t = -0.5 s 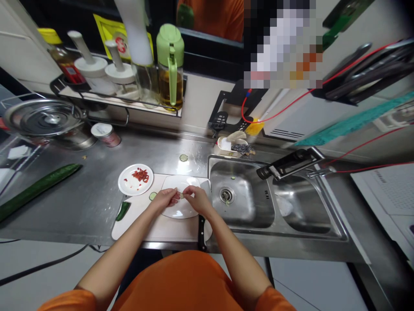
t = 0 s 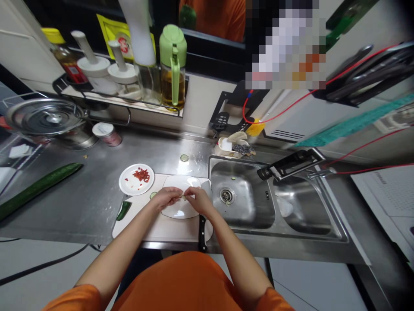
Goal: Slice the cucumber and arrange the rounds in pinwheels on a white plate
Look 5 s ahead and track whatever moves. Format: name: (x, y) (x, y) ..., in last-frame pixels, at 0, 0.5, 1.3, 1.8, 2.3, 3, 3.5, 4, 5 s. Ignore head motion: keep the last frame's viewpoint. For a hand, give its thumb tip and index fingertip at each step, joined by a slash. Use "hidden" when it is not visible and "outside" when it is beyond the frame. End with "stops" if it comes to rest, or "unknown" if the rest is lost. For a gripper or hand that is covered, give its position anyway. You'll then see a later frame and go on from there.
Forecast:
thin cucumber slice: (183, 195) (184, 184) stops
left hand: (183, 192)/(182, 192) (182, 179)/(184, 178) (178, 189)/(184, 183) (180, 187)/(184, 180) (179, 186)/(184, 179) (155, 193)/(157, 187) (151, 198)/(151, 196) (151, 197)/(150, 195) (151, 197)/(153, 193)
right hand: (187, 195)/(184, 197) (189, 186)/(187, 185) (186, 197)/(182, 188) (184, 195)/(182, 186) (184, 194)/(182, 185) (186, 199)/(184, 192) (183, 204)/(181, 197) (178, 204)/(175, 197) (157, 195)/(157, 194)

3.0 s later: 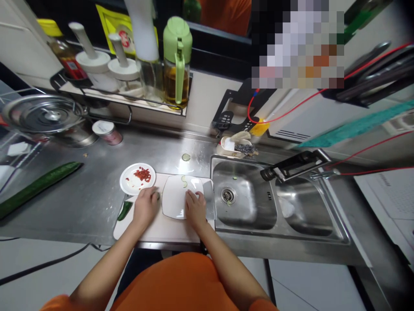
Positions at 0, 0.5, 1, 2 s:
left hand: (157, 193)/(158, 187) (152, 199)/(153, 196) (152, 197)/(151, 196) (152, 197)/(154, 193)
right hand: (188, 200)/(186, 192) (185, 205)/(183, 197) (180, 204)/(177, 197) (159, 195)/(158, 194)

